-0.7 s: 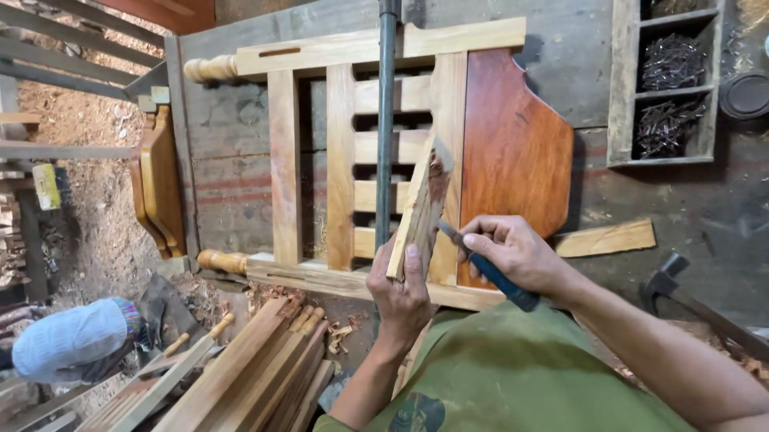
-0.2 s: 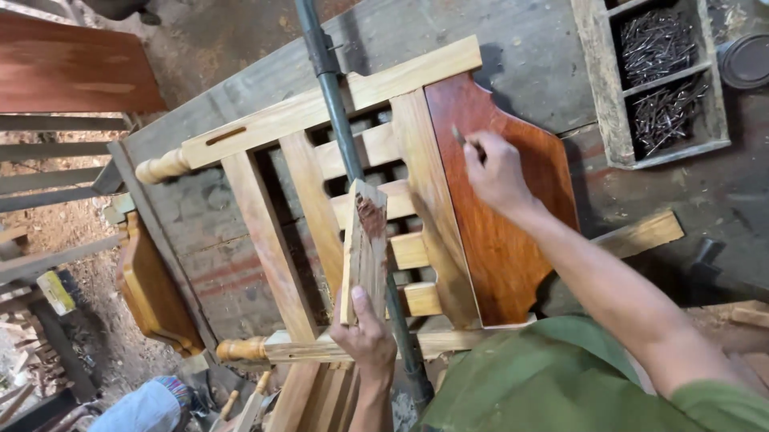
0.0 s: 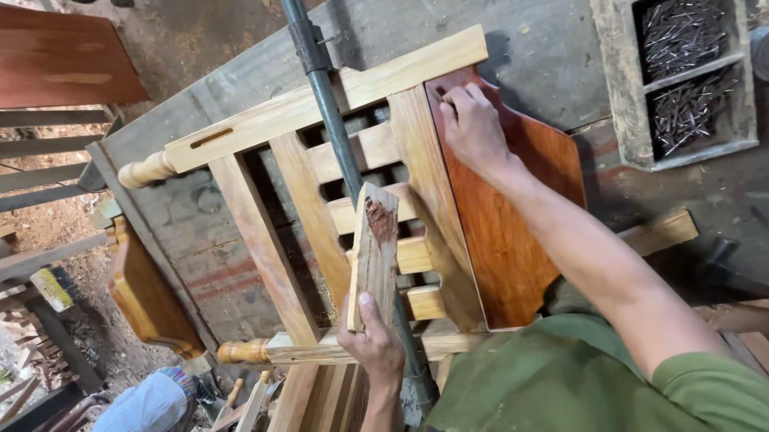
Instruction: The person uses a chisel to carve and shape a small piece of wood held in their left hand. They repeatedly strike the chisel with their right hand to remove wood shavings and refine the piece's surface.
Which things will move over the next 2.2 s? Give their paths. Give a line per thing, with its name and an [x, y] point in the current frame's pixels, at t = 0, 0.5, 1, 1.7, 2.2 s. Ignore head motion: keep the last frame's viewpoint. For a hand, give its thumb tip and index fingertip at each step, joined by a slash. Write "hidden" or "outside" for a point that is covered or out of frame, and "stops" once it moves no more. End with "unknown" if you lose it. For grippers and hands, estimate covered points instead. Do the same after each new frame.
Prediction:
small pale wood block with reddish-brown patch: [374, 254] [366, 249] [369, 247] [330, 265] [311, 251]
blue-handled chisel: [452, 103] [435, 99] [456, 141] [398, 154] [388, 145]
left hand: [370, 304]/[356, 292] [364, 295]/[348, 285] [360, 285]/[366, 271] [334, 309]/[335, 296] [303, 295]/[319, 301]
right hand: [447, 105]/[448, 109] [438, 98]/[443, 108] [442, 147]/[443, 145] [381, 132]/[385, 137] [383, 118]/[381, 127]

